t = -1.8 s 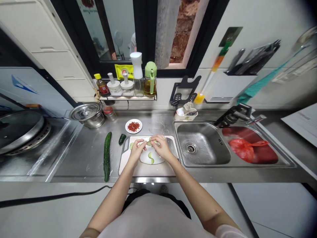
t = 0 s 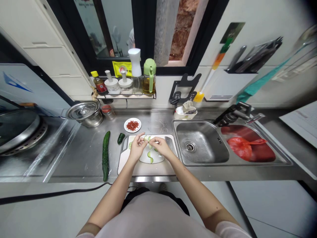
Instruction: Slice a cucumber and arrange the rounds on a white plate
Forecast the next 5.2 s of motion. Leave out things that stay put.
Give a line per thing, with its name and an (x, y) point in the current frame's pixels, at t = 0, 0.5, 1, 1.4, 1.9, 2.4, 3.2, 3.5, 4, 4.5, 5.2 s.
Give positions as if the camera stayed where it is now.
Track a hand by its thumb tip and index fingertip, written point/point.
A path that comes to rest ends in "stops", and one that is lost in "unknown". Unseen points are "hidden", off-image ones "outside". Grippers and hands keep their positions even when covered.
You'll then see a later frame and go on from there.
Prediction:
thin cucumber slice: (148, 139) (148, 140) (147, 143) (148, 153) (149, 157) (150, 156) (151, 158) (151, 159) (151, 159) (149, 157) (149, 157)
left hand: (148, 140)/(144, 133) (148, 141)/(146, 136) (146, 144)/(143, 142) (146, 151)/(144, 149) (145, 157)/(146, 156) (145, 157)/(146, 156) (149, 155)/(147, 155) (149, 155)/(147, 155) (149, 155)/(147, 154) (133, 151)/(133, 150) (131, 147)/(129, 146)
right hand: (150, 142)/(151, 144) (149, 142)/(151, 144) (150, 141)/(152, 143) (152, 147)/(151, 148) (152, 154)/(152, 154) (152, 154)/(152, 154) (154, 156)/(155, 156) (154, 157)/(154, 158) (154, 156)/(155, 158) (163, 151)/(164, 155) (166, 154)/(167, 158)

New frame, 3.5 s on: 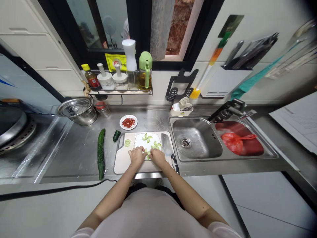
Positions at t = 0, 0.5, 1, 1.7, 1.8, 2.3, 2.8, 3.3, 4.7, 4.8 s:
thin cucumber slice: (127, 144) (127, 144) (127, 144) (127, 143) (127, 143) (138, 138) (142, 139) (142, 139) (139, 137) (140, 138)
left hand: (146, 152)/(144, 152) (146, 152)/(144, 151) (130, 148)/(129, 147) (127, 145)/(125, 143) (127, 145)/(126, 143) (137, 139)/(135, 138) (141, 139)/(138, 137) (141, 139)/(139, 134) stops
right hand: (150, 154)/(151, 154) (150, 153)/(151, 154) (160, 148)/(161, 152) (163, 150)/(164, 154) (163, 151)/(164, 155) (154, 143)/(153, 143) (146, 138)/(144, 139) (147, 141)/(142, 140) (143, 141)/(142, 142) (143, 142)/(142, 142)

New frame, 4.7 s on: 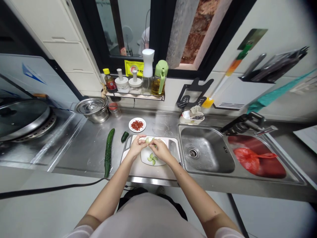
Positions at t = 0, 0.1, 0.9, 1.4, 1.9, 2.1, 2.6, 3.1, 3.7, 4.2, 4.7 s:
thin cucumber slice: (148, 141) (148, 142) (146, 145) (146, 146) (146, 146) (146, 146) (146, 146) (146, 146) (147, 149) stops
left hand: (149, 143)/(146, 136) (148, 144)/(146, 138) (144, 147)/(144, 142) (143, 147)/(145, 144) (144, 147)/(144, 145) (144, 147)/(144, 145) (144, 147)/(144, 145) (144, 147)/(144, 145) (134, 144)/(134, 141) (135, 145)/(132, 142) unknown
right hand: (151, 145)/(150, 146) (150, 146)/(149, 147) (149, 148)/(148, 150) (148, 148)/(148, 149) (149, 150)/(147, 150) (148, 150)/(147, 150) (148, 151)/(147, 150) (148, 151)/(147, 150) (156, 147)/(154, 145) (166, 150)/(164, 150) (166, 149)/(164, 148)

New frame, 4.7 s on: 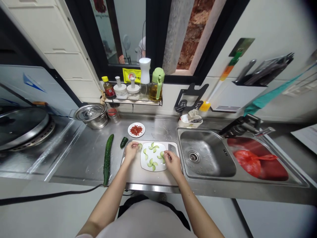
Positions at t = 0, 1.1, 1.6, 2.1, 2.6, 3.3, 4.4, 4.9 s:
thin cucumber slice: hidden (150, 144) (150, 143) (148, 142) (148, 143) (147, 148) (145, 153) (145, 153)
right hand: (165, 154)/(163, 153) (155, 144)/(151, 142) (154, 146)/(150, 145) (152, 145)/(151, 147) (151, 145)/(151, 148) (148, 146)/(149, 148) (147, 152)/(147, 152) (147, 152)/(148, 151)

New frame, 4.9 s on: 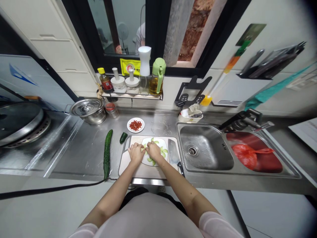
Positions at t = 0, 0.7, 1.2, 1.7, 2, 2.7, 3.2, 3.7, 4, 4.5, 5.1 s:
left hand: (144, 149)/(143, 148) (144, 147)/(143, 147) (144, 148)/(143, 147) (144, 148)/(143, 148) (144, 148)/(143, 148) (149, 155)/(146, 154) (150, 157)/(148, 156) (150, 158)/(148, 156) (150, 157)/(149, 157) (143, 154)/(143, 152) (142, 151)/(142, 150)
right hand: (147, 147)/(148, 147) (151, 148)/(151, 149) (151, 150)/(151, 150) (148, 151)/(149, 152) (147, 152)/(148, 153) (155, 157)/(155, 158) (152, 154)/(155, 154) (154, 154)/(156, 153) (155, 156)/(156, 155) (159, 155)/(157, 154) (149, 153)/(146, 150)

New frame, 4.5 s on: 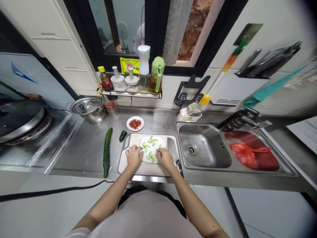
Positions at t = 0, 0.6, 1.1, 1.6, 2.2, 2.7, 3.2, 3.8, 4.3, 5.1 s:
small red chili piece: hidden hidden hidden hidden hidden (139, 118) (155, 138) (153, 140) stops
left hand: (142, 151)/(142, 150) (141, 149)/(142, 147) (138, 145)/(138, 142) (141, 148)/(142, 146) (137, 148)/(139, 146) (138, 146)/(139, 144) (146, 139)/(146, 137) (150, 139)/(149, 138) stops
right hand: (158, 152)/(156, 152) (148, 151)/(145, 148) (154, 137)/(153, 134) (146, 122)/(145, 122) (136, 122)/(135, 122) (139, 118)/(140, 120) (156, 137)/(156, 139) stops

